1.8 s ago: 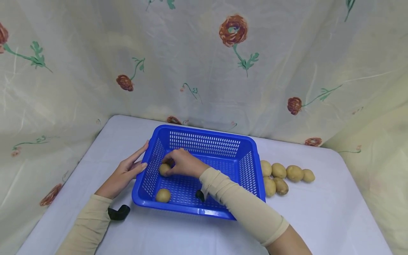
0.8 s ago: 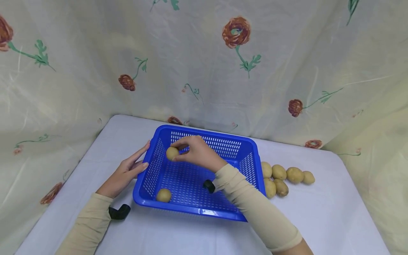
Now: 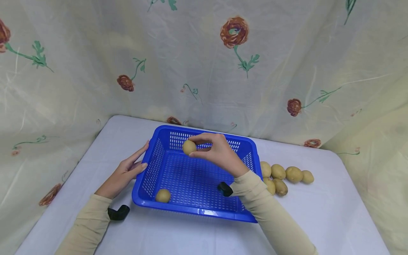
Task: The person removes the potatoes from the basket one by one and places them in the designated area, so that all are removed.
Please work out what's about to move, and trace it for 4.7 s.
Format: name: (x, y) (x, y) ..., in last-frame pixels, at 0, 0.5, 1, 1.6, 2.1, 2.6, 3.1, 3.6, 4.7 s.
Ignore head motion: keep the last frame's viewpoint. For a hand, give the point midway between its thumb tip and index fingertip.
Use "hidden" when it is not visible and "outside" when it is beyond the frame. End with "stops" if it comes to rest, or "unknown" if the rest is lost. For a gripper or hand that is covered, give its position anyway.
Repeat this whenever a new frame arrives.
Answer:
small yellow potato: (189, 147) (202, 145) (213, 145) (232, 145) (243, 149) (252, 154) (263, 160) (276, 164) (292, 181)
right hand: (194, 147) (207, 144) (218, 144) (236, 145) (247, 148) (256, 152) (265, 158) (278, 162) (291, 177)

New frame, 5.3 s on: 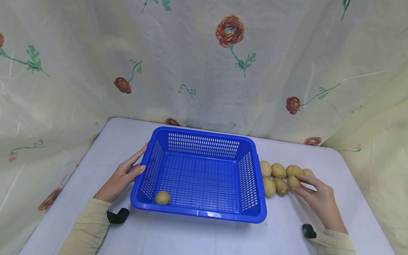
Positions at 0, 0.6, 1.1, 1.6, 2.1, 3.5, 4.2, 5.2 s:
right hand: (294, 179) (291, 182) (291, 181) (291, 176) (281, 168) (240, 160) (212, 170) (184, 182)

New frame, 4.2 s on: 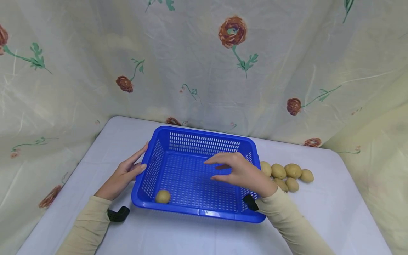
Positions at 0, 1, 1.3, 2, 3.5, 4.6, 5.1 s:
round yellow potato: (163, 197) (163, 197) (163, 197) (163, 197) (164, 191) (173, 172) (184, 166)
right hand: (213, 169) (184, 181) (177, 183) (167, 191) (170, 188) (179, 172) (190, 166)

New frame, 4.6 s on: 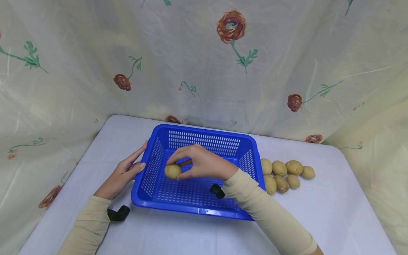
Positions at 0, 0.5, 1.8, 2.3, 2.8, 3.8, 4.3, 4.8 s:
round yellow potato: (173, 171) (183, 165) (225, 158) (244, 157) (260, 158) (285, 167) (299, 173) (309, 179)
right hand: (179, 171) (189, 165) (230, 159) (249, 158) (263, 158) (286, 165) (300, 170) (308, 176)

